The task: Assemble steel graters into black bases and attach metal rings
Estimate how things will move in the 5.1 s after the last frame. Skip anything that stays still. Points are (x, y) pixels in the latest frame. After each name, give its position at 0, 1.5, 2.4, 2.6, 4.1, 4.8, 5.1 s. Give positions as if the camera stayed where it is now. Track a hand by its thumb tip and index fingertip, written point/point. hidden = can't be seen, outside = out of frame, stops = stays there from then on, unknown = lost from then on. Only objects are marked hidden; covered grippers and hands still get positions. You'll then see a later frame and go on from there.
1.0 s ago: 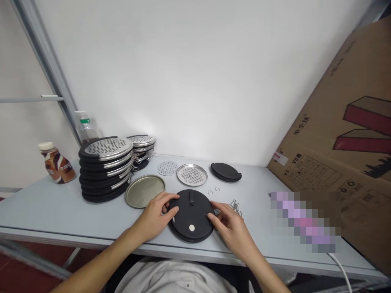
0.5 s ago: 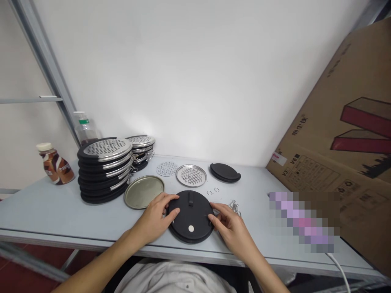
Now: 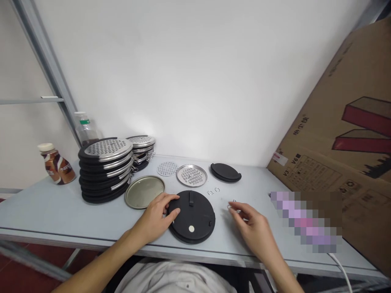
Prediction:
small metal snap hook: hidden (229, 218) (222, 218) (204, 199) (189, 204) stops
small metal ring: (210, 193) (210, 192) (195, 201) (190, 203) (185, 205) stops
left hand: (176, 209)/(180, 200) (211, 195)/(210, 194) (199, 202)/(199, 203) (187, 206)/(190, 206) (187, 208)/(184, 208) (184, 206)/(188, 205) (184, 207)/(183, 207)
right hand: (231, 209)/(228, 206) (239, 225)/(230, 219) (230, 221)/(229, 227) (209, 202)/(203, 198) (193, 205)/(189, 202) (193, 203)/(190, 199) (192, 206)/(188, 202)

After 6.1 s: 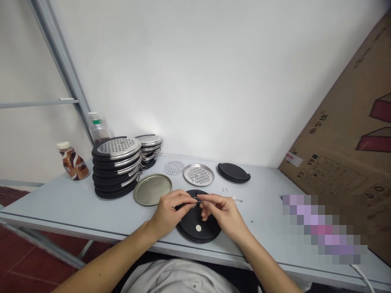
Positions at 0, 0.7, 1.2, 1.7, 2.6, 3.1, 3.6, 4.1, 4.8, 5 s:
right hand: (203, 201)/(197, 198) (200, 205)/(191, 201) (200, 204)/(194, 206) (201, 205)/(193, 206) (203, 203)/(196, 204) (204, 203)/(197, 208) (203, 205)/(195, 208) (201, 204)/(195, 209) (200, 206)/(192, 206) (203, 204)/(193, 202)

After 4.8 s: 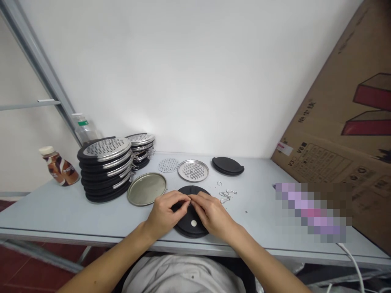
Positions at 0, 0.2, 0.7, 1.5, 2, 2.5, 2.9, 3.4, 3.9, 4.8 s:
left hand: (187, 201)/(191, 201) (185, 197)/(189, 197) (185, 197)/(187, 196) (188, 196)/(188, 196) (185, 197)/(188, 195) (186, 197)/(188, 197) (185, 201)/(191, 201) (183, 199)/(188, 198) (184, 197)/(191, 193) (188, 202)/(189, 191)
right hand: (194, 202)/(186, 203) (196, 199)/(187, 199) (195, 203)/(185, 196) (196, 203)/(188, 202) (195, 200)/(187, 199) (195, 202)/(189, 206) (195, 202)/(191, 210) (195, 202)/(191, 208) (193, 203)/(188, 202) (198, 197)/(196, 198)

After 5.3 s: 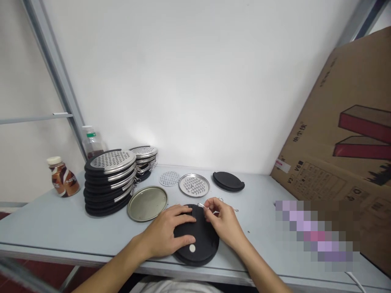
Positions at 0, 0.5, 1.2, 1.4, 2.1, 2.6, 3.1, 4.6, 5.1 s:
round steel grater with black base: (195, 234) (194, 248) (193, 249) (193, 249) (193, 250) (193, 249) (193, 250) (195, 245) (196, 245)
small metal snap hook: (202, 206) (195, 210) (194, 212) (195, 211) (195, 212) (195, 213) (197, 213) (199, 211) (201, 210)
small metal ring: (199, 204) (191, 210) (192, 212) (193, 211) (193, 212) (194, 213) (195, 212) stops
left hand: (193, 241)/(198, 222) (187, 217)/(190, 215) (188, 212)/(195, 212) (189, 213)/(197, 213) (187, 213)/(194, 215) (188, 214)/(194, 215) (190, 215)/(198, 216) (181, 286)/(191, 221) (186, 284)/(194, 220)
right hand: (204, 208)/(204, 209) (201, 211)/(196, 213) (201, 215)/(192, 214) (203, 215)/(194, 216) (203, 217)/(197, 221) (203, 218)/(197, 222) (204, 218)/(202, 223) (205, 213)/(200, 215) (206, 213)/(201, 214)

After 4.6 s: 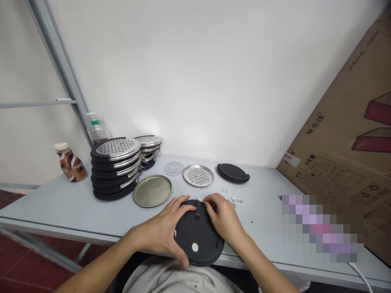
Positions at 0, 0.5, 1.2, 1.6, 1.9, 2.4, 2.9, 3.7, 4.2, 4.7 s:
round steel grater with black base: (198, 232) (199, 232) (200, 232) (200, 232) (201, 232) (200, 216) (189, 197) (191, 201) (191, 202) (192, 205)
small metal snap hook: (203, 200) (204, 200) (206, 202) (208, 200) hidden hidden hidden hidden (219, 225) (221, 227)
left hand: (184, 267)/(195, 209) (189, 266)/(198, 209) (189, 266)/(198, 209) (187, 271)/(198, 209) (189, 272)/(199, 211) (189, 239)/(195, 210) (178, 195)/(177, 184) (177, 191)/(180, 185) (181, 193)/(181, 187) (184, 198)/(183, 187)
right hand: (208, 203)/(203, 204) (210, 203)/(205, 204) (212, 204)/(209, 206) (213, 202)/(206, 199) (207, 204)/(203, 199) (228, 188)/(212, 199) (210, 201)/(207, 189) (215, 203)/(206, 202) (215, 197)/(207, 205) (213, 199)/(208, 214)

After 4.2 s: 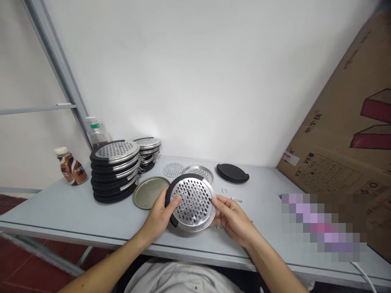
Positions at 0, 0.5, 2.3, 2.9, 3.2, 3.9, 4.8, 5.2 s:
round steel grater with black base: (191, 203) (191, 205) (114, 145) stops
shallow round metal tray: (152, 193) (152, 193) (154, 191) (152, 193) (160, 198) (176, 210) (192, 214) (192, 214)
left hand: (180, 194)/(181, 188) (183, 199)/(183, 188) (167, 183)/(166, 173) (172, 199)/(170, 190) (179, 203)/(179, 194) (179, 226)/(179, 188) (184, 242)/(186, 192) (185, 241)/(186, 193)
right hand: (214, 197)/(206, 205) (212, 199)/(208, 215) unknown

